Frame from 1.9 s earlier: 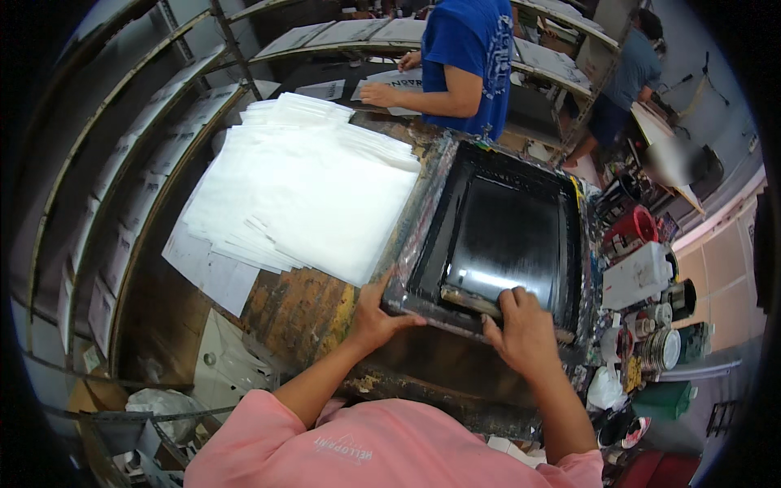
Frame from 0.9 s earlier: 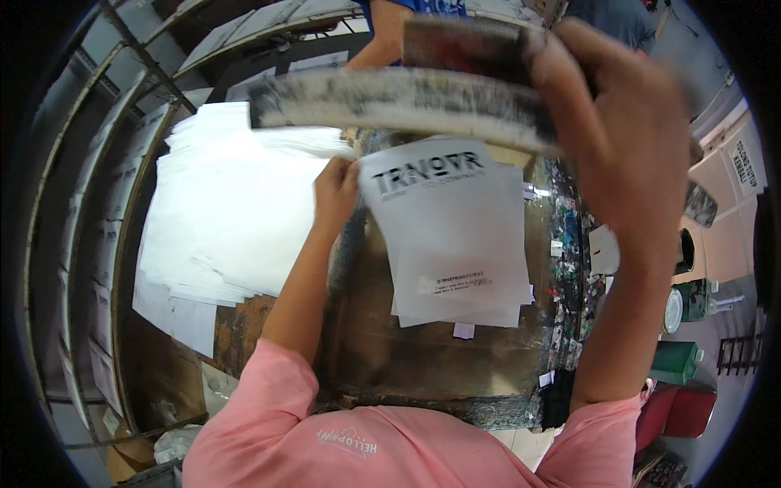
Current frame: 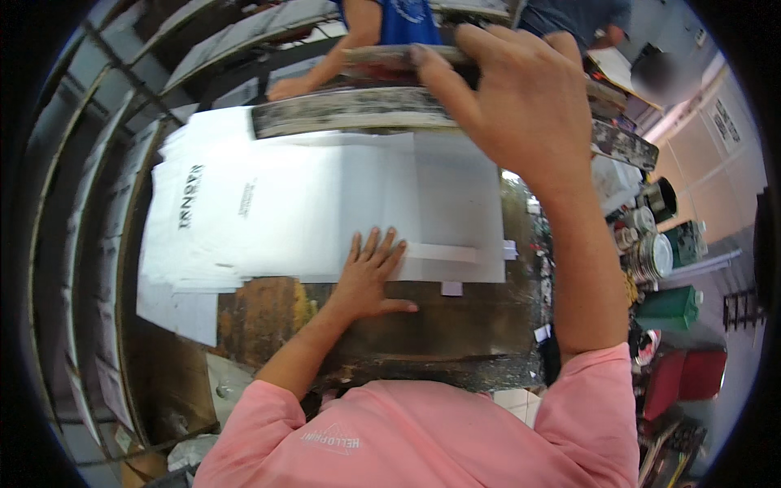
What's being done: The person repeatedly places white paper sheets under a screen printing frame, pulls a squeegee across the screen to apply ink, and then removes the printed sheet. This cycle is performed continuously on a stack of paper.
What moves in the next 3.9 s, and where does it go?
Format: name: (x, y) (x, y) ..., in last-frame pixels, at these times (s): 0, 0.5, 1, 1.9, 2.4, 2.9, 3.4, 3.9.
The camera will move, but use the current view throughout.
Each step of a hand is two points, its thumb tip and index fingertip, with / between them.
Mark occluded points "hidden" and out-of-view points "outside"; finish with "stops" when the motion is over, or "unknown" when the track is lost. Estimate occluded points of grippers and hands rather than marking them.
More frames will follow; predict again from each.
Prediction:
screen printing frame: (445, 112) (420, 85) (454, 150) (444, 202) (440, 194) (470, 111) (463, 65) (447, 114)
wooden squeegee: (476, 71) (486, 101) (494, 128) (450, 144) (458, 225) (509, 71) (491, 27) (495, 73)
white paper sheet: (348, 207) (443, 213) (449, 217) (449, 217) (449, 217) (449, 217) (443, 204) (271, 192)
left hand: (412, 307)/(401, 239) (493, 321)/(484, 252) (386, 228)/(339, 175) (375, 322)/(333, 264) (370, 303)/(327, 255) (321, 135)/(303, 120) (383, 128)/(380, 129) (188, 208)/(185, 209)
right hand: (425, 60)/(461, 43) (449, 51)/(490, 55) (434, 126)/(474, 95) (429, 153)/(440, 142) (433, 236)/(448, 219) (463, 58)/(500, 68) (461, 14)/(500, 30) (453, 68)/(487, 73)

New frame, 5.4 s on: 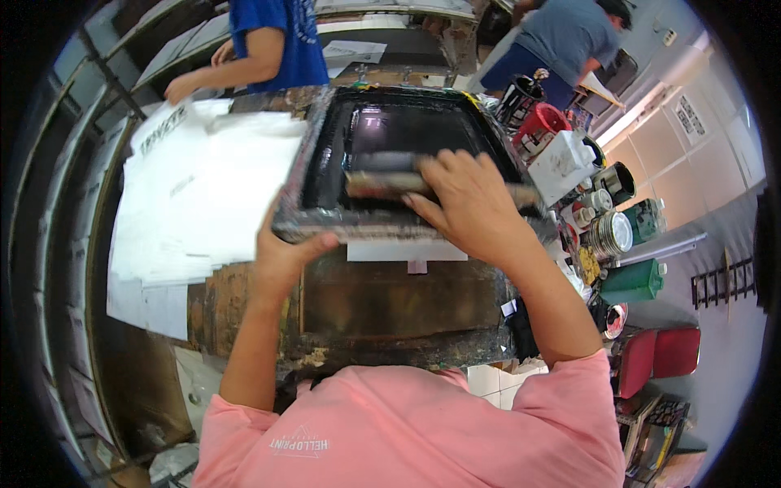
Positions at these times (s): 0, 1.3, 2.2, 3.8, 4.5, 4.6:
screen printing frame: (409, 165) (405, 182) (421, 64) (429, 80) (409, 173) (409, 178)
wooden squeegee: (439, 189) (417, 151) (460, 41) (440, 49) (436, 226) (433, 236)
white paper sheet: (405, 249) hidden (408, 185) (150, 144) stops
left hand: (336, 237)/(292, 190) (343, 296)/(298, 245) (350, 137)/(347, 124) (466, 307)/(457, 244) (339, 259)/(296, 211) (340, 270)/(299, 222)
right hand: (410, 202)/(422, 163) (392, 160)/(406, 149) (405, 36)/(436, 41) (408, 35)/(442, 38) (405, 234)/(418, 201) (405, 246)/(418, 221)

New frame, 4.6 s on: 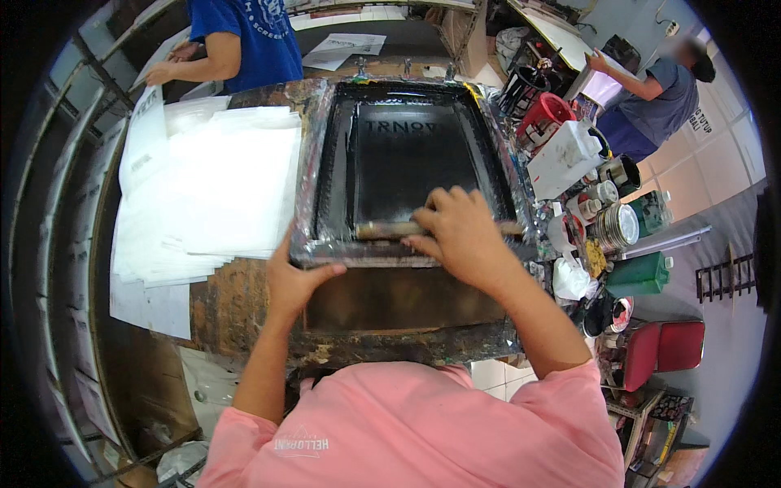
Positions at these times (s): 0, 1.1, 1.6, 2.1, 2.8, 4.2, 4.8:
screen printing frame: (411, 171) (409, 177) (418, 113) (409, 47) (398, 103) (411, 160) (407, 179)
wooden squeegee: (437, 229) (424, 177) (462, 89) (440, 10) (457, 74) (443, 187) (413, 151)
white paper sheet: hidden hidden (419, 186) (408, 191) (225, 191) (177, 124) (177, 124)
left hand: (343, 265)/(301, 218) (345, 291)/(299, 240) (277, 152)/(234, 128) (355, 123)/(353, 121) (199, 219)/(175, 209) (332, 239)/(295, 194) (345, 300)/(303, 243)
right hand: (408, 240)/(421, 215) (398, 189)/(412, 174) (420, 92)/(449, 86) outside/(445, 4) (419, 63)/(451, 63) (409, 201)/(429, 173) (392, 164)/(399, 148)

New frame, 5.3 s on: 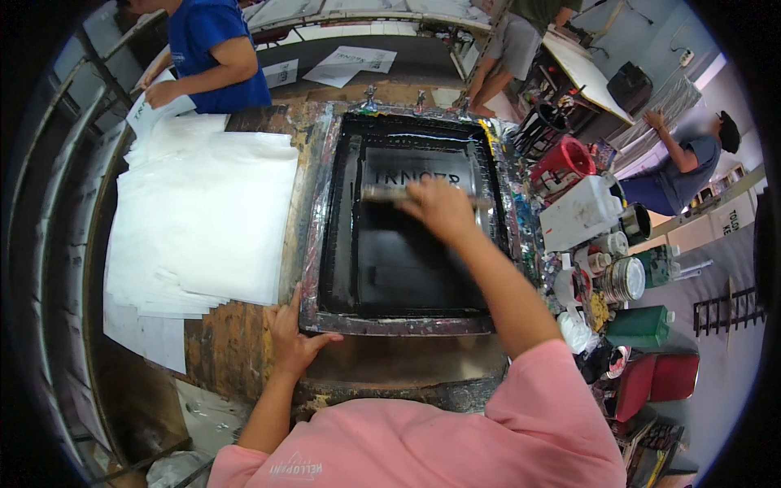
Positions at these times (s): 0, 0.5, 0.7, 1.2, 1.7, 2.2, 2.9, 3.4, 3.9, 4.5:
screen printing frame: (411, 222) (443, 195) (442, 149) (451, 98) (441, 148) (436, 119) (469, 124) (419, 223) (412, 225) (410, 221)
wooden squeegee: (427, 198) (489, 189) (500, 109) (515, 63) (508, 123) (509, 86) (508, 84) (454, 290) (423, 217) (433, 226)
white paper sheet: (406, 316) (406, 316) (406, 316) (420, 229) (250, 216) (185, 229) (185, 229) (185, 229) hidden hidden
white paper sheet: hidden hidden hidden hidden hidden (294, 224) (418, 234) hidden hidden hidden
left hand: (343, 340)/(296, 283) (296, 234)/(227, 187) (320, 165)/(298, 158) (361, 153)/(360, 144) (177, 247)/(182, 251) (349, 324)/(331, 261) (461, 357)/(458, 290) (341, 317)/(289, 253) (345, 345)/(304, 295) (342, 336)/(296, 284)
right hand: (402, 208)/(415, 195) (444, 195)/(473, 178) (458, 96)/(496, 103) (469, 49)/(510, 68) (463, 112)/(497, 110) (462, 82)/(498, 90) (458, 41)/(498, 77) (417, 301)/(435, 265) (400, 230)/(407, 210) (405, 237)/(421, 219)

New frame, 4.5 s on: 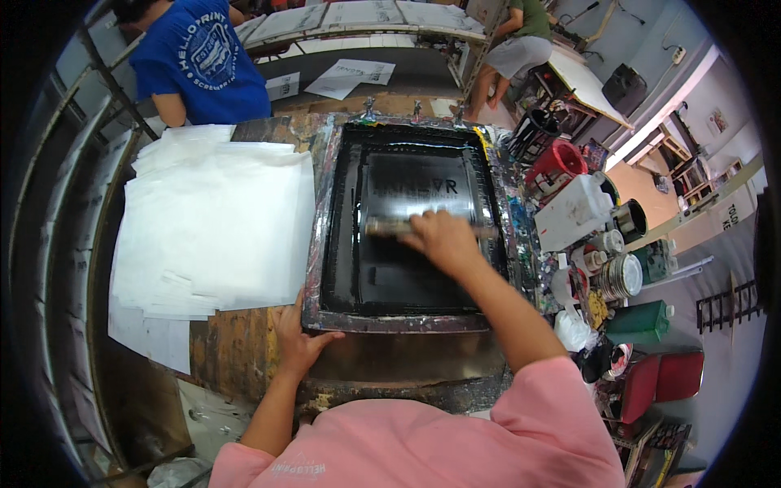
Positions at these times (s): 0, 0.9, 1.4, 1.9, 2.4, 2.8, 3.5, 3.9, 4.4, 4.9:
screen printing frame: (409, 226) (424, 112) (433, 159) (421, 143) (470, 155) (450, 144) (430, 214) (416, 224) (408, 222) (413, 228)
wooden squeegee: (431, 229) (479, 78) (491, 132) (477, 113) (496, 120) (487, 102) (455, 254) (428, 180) (426, 181) (430, 298)
white paper sheet: hidden (414, 248) (323, 242) (200, 259) (200, 259) (200, 259) (200, 259) (200, 259) hidden hidden
white paper sheet: hidden hidden hidden (259, 255) (423, 243) (425, 242) (435, 352) stops
left hand: (344, 336)/(300, 286) (363, 172)/(358, 155) (225, 238)/(229, 243) (322, 307)/(296, 255) (469, 335)/(454, 273) (471, 333)/(457, 275) (342, 303)/(302, 247) (350, 341)/(304, 288) (351, 345)/(303, 288) (347, 331)/(306, 280)
right hand: (404, 241)/(419, 223) (446, 63)/(483, 70) (435, 119)/(474, 119) (428, 111)/(474, 109) (410, 83)/(482, 140) (407, 87)/(467, 101) (427, 270)/(428, 236) (422, 189)/(410, 172) (407, 191)/(414, 175) (408, 310)/(417, 291)

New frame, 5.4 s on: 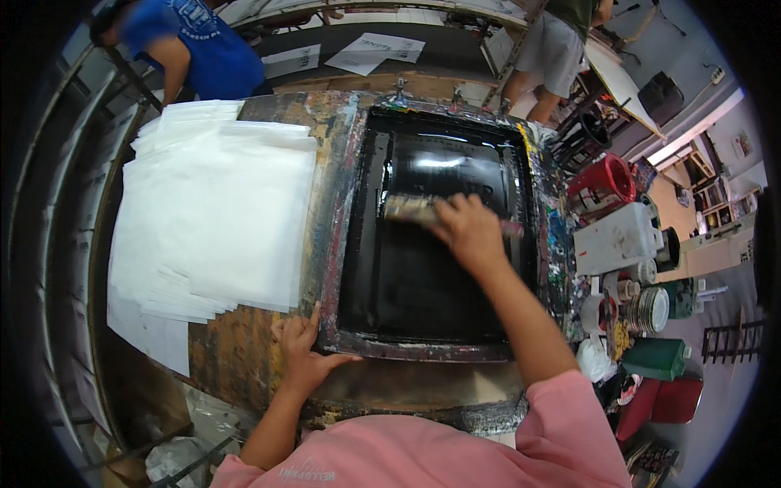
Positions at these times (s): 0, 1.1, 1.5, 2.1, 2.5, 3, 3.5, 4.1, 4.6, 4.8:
screen printing frame: (437, 232) (470, 238) (507, 129) (528, 115) (545, 181) (535, 154) (531, 152) (567, 133) (544, 161) (526, 180)
wooden squeegee: (454, 217) (510, 276) (564, 71) (599, 80) (596, 133) (583, 111) (595, 103) (604, 86) (588, 110) (582, 139)
white paper sheet: (473, 427) (473, 427) (473, 427) (427, 277) (245, 264) (142, 293) (142, 293) hidden hidden hidden
white paper sheet: hidden hidden hidden hidden hidden (255, 223) (339, 233) (442, 246) (451, 247) (456, 267)
left hand: (358, 361)/(319, 302) (324, 285)/(277, 230) (371, 166)/(359, 142) (327, 160)/(324, 162) (168, 250)/(170, 256) (306, 315)/(278, 251) unknown
right hand: (436, 231)/(439, 207) (465, 278)/(499, 251) (532, 41)/(574, 75) (509, 44)/(571, 73) (510, 91)/(565, 105) (500, 76)/(548, 87) (518, 44)/(566, 81) outside/(584, 92) (503, 58)/(558, 86) (498, 104)/(559, 91)

